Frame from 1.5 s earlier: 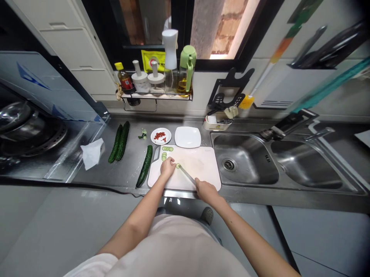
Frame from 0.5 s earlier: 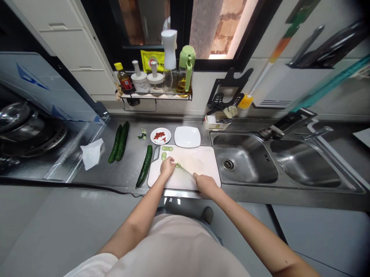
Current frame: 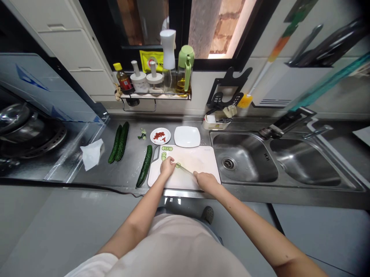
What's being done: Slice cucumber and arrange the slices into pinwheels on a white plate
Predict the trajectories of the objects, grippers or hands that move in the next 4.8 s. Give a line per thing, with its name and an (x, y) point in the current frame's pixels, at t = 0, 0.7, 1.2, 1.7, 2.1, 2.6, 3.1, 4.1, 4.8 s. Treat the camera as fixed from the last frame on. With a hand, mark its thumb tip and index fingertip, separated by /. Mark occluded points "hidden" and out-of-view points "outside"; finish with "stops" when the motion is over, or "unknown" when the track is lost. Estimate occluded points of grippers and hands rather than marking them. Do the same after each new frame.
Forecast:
kitchen knife: (189, 172) (189, 171) (192, 174) (197, 173) (204, 167) (203, 166) stops
left hand: (174, 164)/(174, 161) (174, 164)/(174, 161) (174, 164)/(174, 161) (176, 164)/(175, 162) (178, 165)/(177, 162) (177, 165)/(177, 164) (172, 163)/(171, 162) (169, 153)/(168, 149) (169, 149)/(171, 147)
right hand: (201, 179)/(196, 176) (201, 177)/(196, 176) (203, 181)/(198, 179) (201, 180)/(202, 179) (207, 176)/(207, 175) stops

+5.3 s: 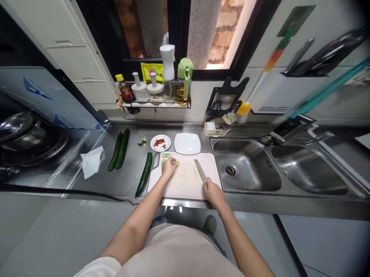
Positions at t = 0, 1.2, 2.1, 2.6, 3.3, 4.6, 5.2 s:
kitchen knife: (201, 173) (198, 178) (191, 187) (191, 187) (191, 187) (190, 185) (189, 182)
cucumber slice: (177, 163) (179, 173) stops
left hand: (176, 164)/(176, 161) (175, 172)/(174, 169) stops
right hand: (206, 183)/(206, 183) (204, 186)/(204, 186) (198, 195)/(198, 196) (199, 196)/(197, 195) (200, 197)/(198, 195) (197, 193)/(195, 191) (201, 192)/(196, 188)

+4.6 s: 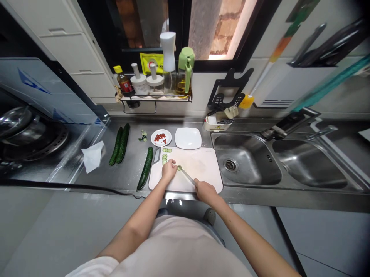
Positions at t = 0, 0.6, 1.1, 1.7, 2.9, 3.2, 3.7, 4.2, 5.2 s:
kitchen knife: (191, 179) (190, 176) (190, 175) (190, 175) (197, 182) (202, 174) (205, 170) stops
cucumber slice: (179, 168) (179, 168) (179, 167) (179, 167) (179, 168) (179, 167) (179, 168) (180, 169) (165, 165)
left hand: (175, 166)/(175, 163) (175, 166)/(175, 163) (175, 166)/(175, 163) (175, 166)/(175, 163) (175, 167)/(175, 164) (178, 169)/(177, 164) (178, 169)/(178, 166) (178, 169)/(178, 169) (160, 166)/(162, 164)
right hand: (198, 187)/(195, 185) (202, 186)/(197, 182) (201, 184)/(197, 181) (202, 183)/(197, 181) (207, 191)/(205, 189) (206, 183)/(206, 180) (207, 178)/(207, 172) (207, 179)/(208, 171) (207, 179)/(208, 181)

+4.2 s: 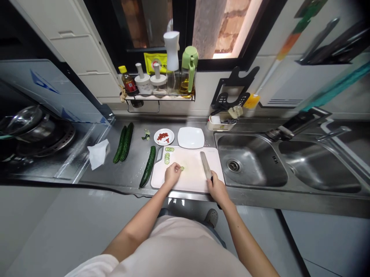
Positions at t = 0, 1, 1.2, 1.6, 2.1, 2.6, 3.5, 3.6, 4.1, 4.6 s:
kitchen knife: (207, 169) (207, 168) (206, 168) (206, 169) (206, 169) (206, 168) (205, 167) (205, 167) (199, 176) (195, 182)
cucumber slice: (182, 168) (167, 164) hidden hidden hidden hidden (166, 165) stops
cucumber slice: (172, 150) (172, 150) (172, 150) (172, 150) (173, 150) (180, 159) (182, 167) stops
left hand: (181, 169)/(180, 169) (163, 165)/(165, 163) (165, 162)/(166, 160) (170, 153)/(170, 149) (170, 150)/(172, 148) (178, 158)/(177, 157) (178, 167)/(180, 165) stops
right hand: (210, 179)/(211, 171) (209, 179)/(211, 181) (209, 179)/(210, 181) (209, 179)/(210, 181) (209, 179)/(210, 181) (209, 179)/(210, 181) (209, 179)/(210, 180) (209, 179)/(210, 180) (206, 187)/(207, 188) (203, 192)/(204, 194)

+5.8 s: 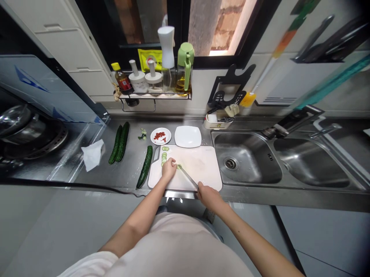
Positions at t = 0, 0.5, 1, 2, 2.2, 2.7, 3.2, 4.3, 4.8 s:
kitchen knife: (191, 180) (192, 180) (191, 180) (192, 176) (192, 177) (195, 180) (204, 172) (205, 169) (204, 167)
cucumber slice: (179, 166) (179, 166) (179, 166) (179, 166) (179, 166) (179, 166) (180, 166) (172, 168) (163, 167)
left hand: (175, 165)/(175, 162) (175, 165)/(175, 162) (175, 165)/(175, 162) (175, 165)/(175, 162) (175, 164)/(175, 162) (175, 165)/(175, 162) (177, 166)/(177, 163) (173, 168)/(171, 169) (160, 168)/(162, 167)
right hand: (200, 191)/(199, 190) (201, 191)/(200, 191) (200, 191)/(199, 189) (204, 189)/(201, 184) (204, 187)/(201, 185) (205, 191)/(204, 190) (207, 183)/(209, 183) (206, 178)/(209, 180) (206, 178)/(209, 181)

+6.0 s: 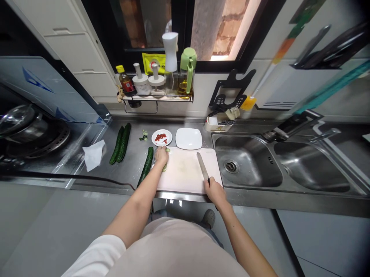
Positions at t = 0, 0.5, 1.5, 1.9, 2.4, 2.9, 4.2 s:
kitchen knife: (203, 169) (204, 169) (203, 169) (203, 169) (201, 171) (194, 181) (193, 183)
cucumber slice: (168, 150) (168, 150) (172, 154) (181, 165) stops
left hand: (166, 151)/(167, 148) (167, 151)/(167, 149) (170, 153)/(171, 152) (179, 164)/(180, 162) stops
right hand: (206, 180)/(208, 183) (206, 180)/(208, 183) (206, 180)/(208, 183) (206, 180)/(208, 183) (205, 182)/(207, 184) (202, 192)/(205, 194) (200, 193)/(201, 194)

